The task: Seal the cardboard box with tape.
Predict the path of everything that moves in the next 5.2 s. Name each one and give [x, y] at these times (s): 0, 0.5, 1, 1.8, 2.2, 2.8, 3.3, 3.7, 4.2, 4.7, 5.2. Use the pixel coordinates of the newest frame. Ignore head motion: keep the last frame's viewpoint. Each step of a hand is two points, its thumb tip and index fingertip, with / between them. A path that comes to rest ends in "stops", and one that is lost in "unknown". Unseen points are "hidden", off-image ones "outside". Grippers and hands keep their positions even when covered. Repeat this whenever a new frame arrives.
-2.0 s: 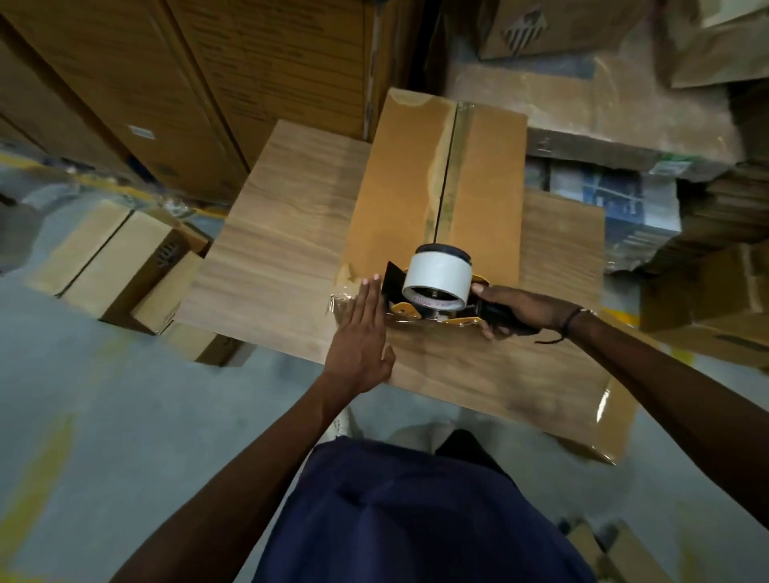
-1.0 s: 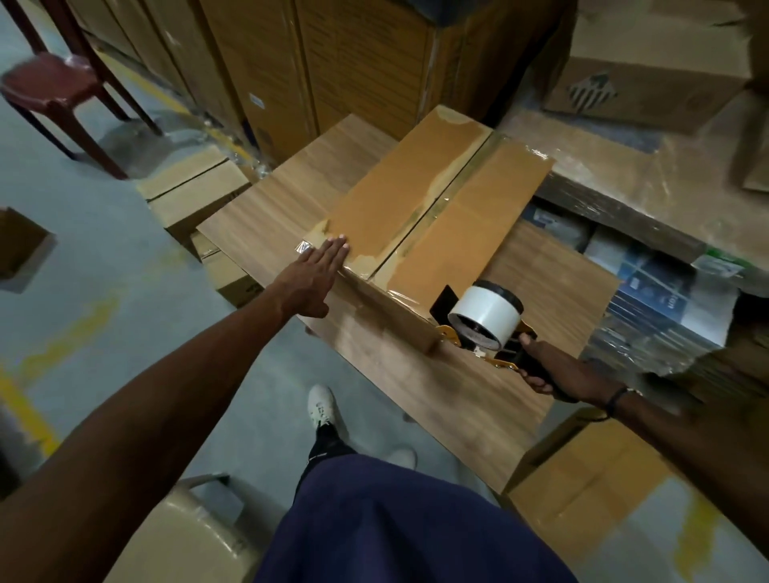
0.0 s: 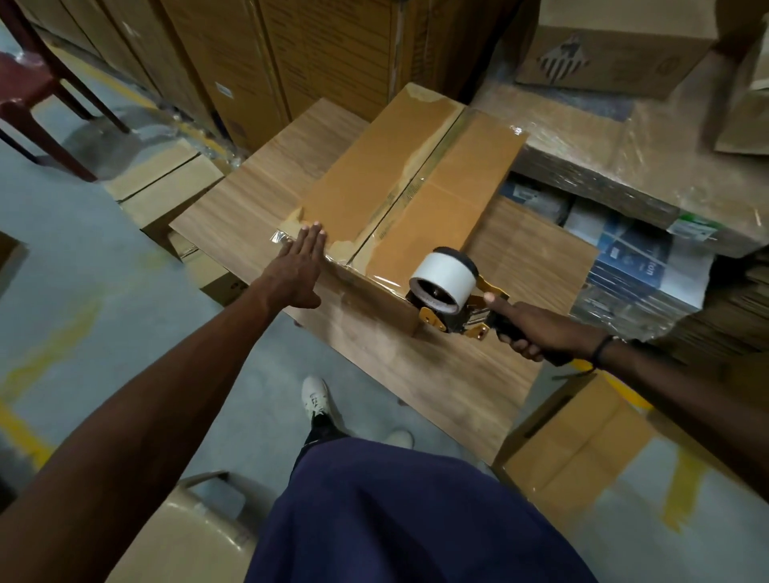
orange and black tape dispenser: [457, 301] [463, 307] [495, 324] [485, 313] [490, 319] stops
long orange-brown cardboard box: [406, 196] [405, 196] [406, 194] [408, 192] [397, 184] [388, 182] [387, 180] [387, 176] [403, 181] [417, 181] [422, 184]
left hand: [319, 302]/[319, 231] [319, 304]/[318, 232] [320, 306]/[319, 232] [334, 297]/[319, 232] [329, 283]/[320, 231] [353, 265]/[375, 247] [314, 254]/[343, 227] [303, 241]/[325, 209] [307, 204]/[315, 197] [364, 164]/[356, 162] [386, 138]/[379, 150]
right hand: [485, 292]/[505, 337] [490, 300]/[510, 344] [513, 338]/[522, 382] [481, 325]/[496, 314] [432, 271]/[452, 278] [371, 258]/[393, 232] [360, 276]/[389, 245] [361, 272]/[403, 247] [441, 257]/[455, 270] [462, 211]/[479, 214] [483, 189]/[490, 195]

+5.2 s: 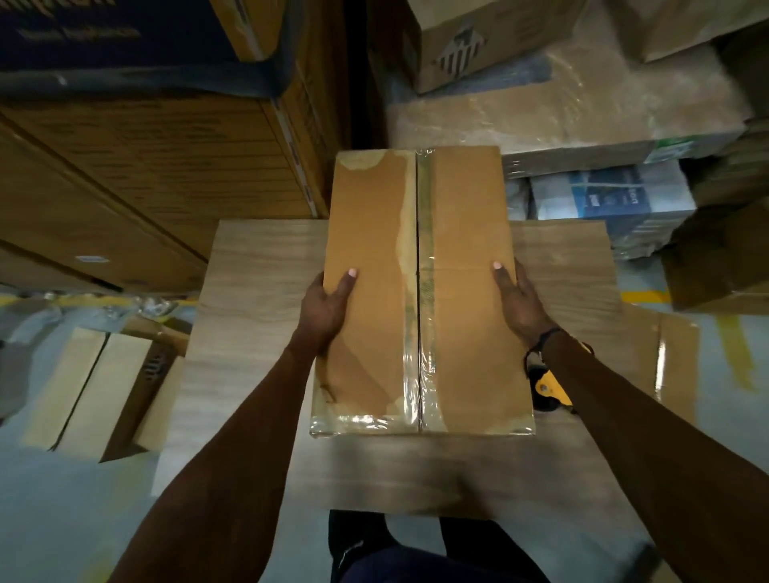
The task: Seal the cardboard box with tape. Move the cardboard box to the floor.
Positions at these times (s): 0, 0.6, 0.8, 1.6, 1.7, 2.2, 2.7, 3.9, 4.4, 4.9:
long orange-brown cardboard box: [421, 288] [385, 313] [375, 346] outside outside outside outside [692, 384] stops
left hand: [355, 267]/[343, 270] [313, 283]/[320, 288] [304, 309]/[313, 310] outside outside outside outside [658, 375]/[638, 368] [663, 372]/[642, 359] [740, 395]/[712, 381]
right hand: [495, 261]/[496, 253] [470, 268]/[477, 264] [466, 318]/[472, 306] outside outside outside outside [755, 394]/[737, 394] outside/[768, 394] outside

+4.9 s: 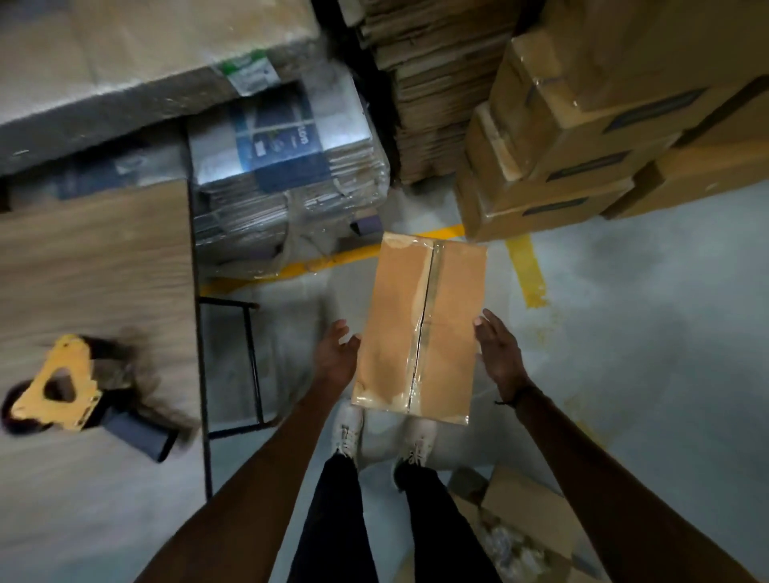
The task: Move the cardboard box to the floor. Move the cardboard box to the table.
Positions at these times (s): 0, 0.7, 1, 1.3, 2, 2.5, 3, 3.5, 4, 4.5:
left hand: [358, 342]/[344, 332] outside outside outside outside outside outside outside outside outside
right hand: [473, 318]/[480, 312] [98, 484]/[113, 459] outside outside outside outside outside outside outside outside

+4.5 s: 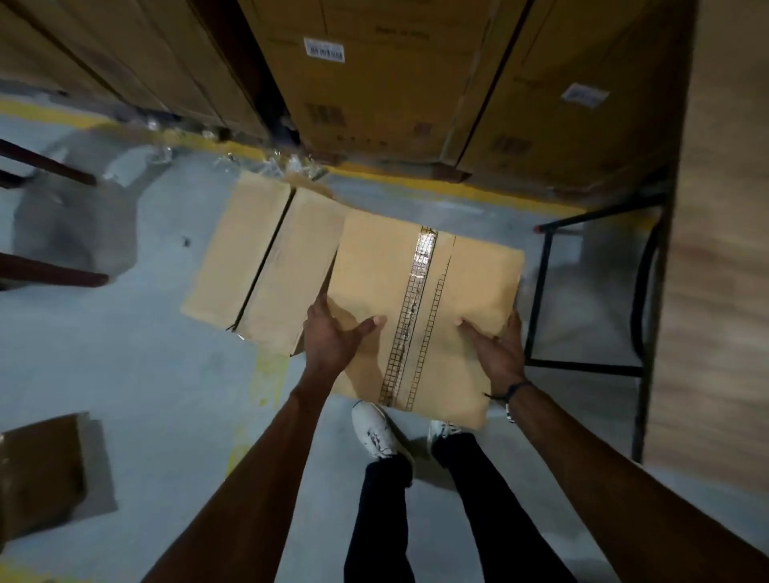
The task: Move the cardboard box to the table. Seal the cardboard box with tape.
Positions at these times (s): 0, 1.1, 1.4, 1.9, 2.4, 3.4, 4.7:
square tan box with grid-pattern tape: [418, 317] outside outside outside outside outside outside

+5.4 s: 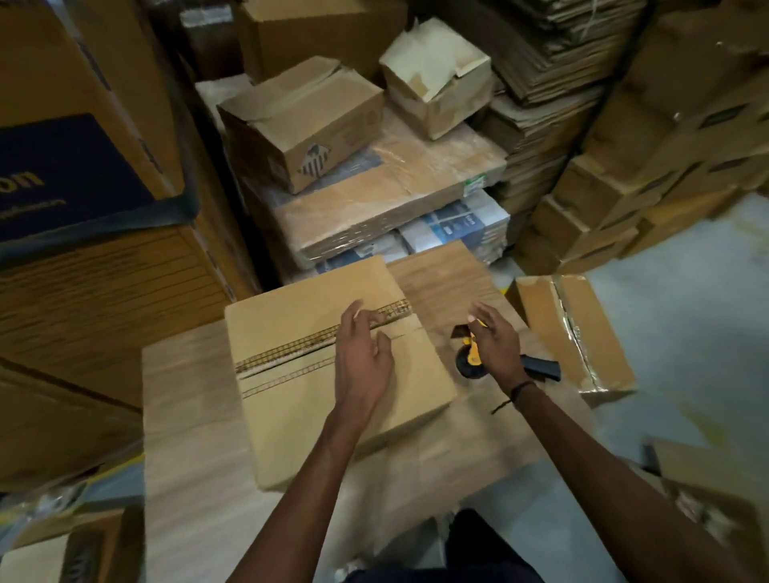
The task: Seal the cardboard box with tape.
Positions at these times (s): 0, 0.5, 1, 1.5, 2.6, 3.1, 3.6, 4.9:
orange and black tape dispenser: [483, 353] [471, 352] [458, 326] [424, 233] [300, 297] [316, 312] [317, 326] [303, 328]
square tan box with grid-pattern tape: [330, 367] [336, 368] [336, 368] [336, 368] [336, 368] [336, 368] [336, 368] [349, 368]
left hand: [377, 335]/[381, 320] [468, 334]/[471, 326] [444, 327]/[446, 323] [396, 296]/[416, 305] [205, 368]/[197, 374] [208, 372]/[200, 376] [212, 378]/[206, 385] [298, 370]/[237, 361]
right hand: [470, 321]/[471, 306] [508, 374]/[510, 353] [500, 337]/[506, 350] [467, 227]/[472, 267] [311, 286]/[327, 313] [330, 318]/[356, 326] [347, 354]/[359, 337] [345, 339]/[344, 336]

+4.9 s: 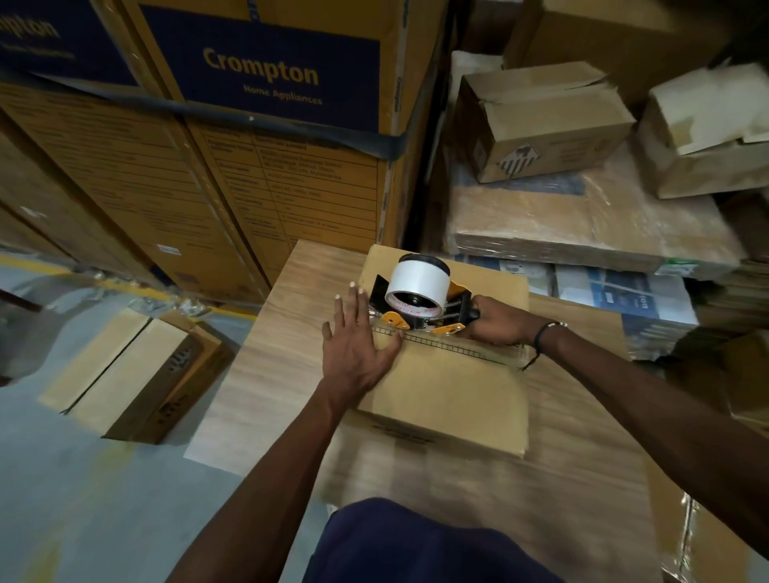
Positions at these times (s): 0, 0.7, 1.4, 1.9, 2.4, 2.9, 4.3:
orange and black tape dispenser: [421, 301] [523, 330] [574, 357] [573, 348] [572, 344] [606, 347] [588, 398]
square tan box with grid-pattern tape: [442, 358] [434, 347] [442, 350] [441, 351] [440, 348] [441, 348] [430, 345]
left hand: [401, 330]/[361, 291] [508, 370]/[462, 322] [507, 368]/[465, 319] [548, 387]/[498, 327] [545, 389]/[498, 326] [543, 390]/[498, 327] [508, 371]/[495, 327]
right hand: [454, 332]/[455, 328] [552, 365]/[552, 362] [612, 402]/[613, 394] [616, 352]/[635, 380] [616, 349]/[627, 380] [626, 369]/[622, 402] [513, 346]/[506, 346]

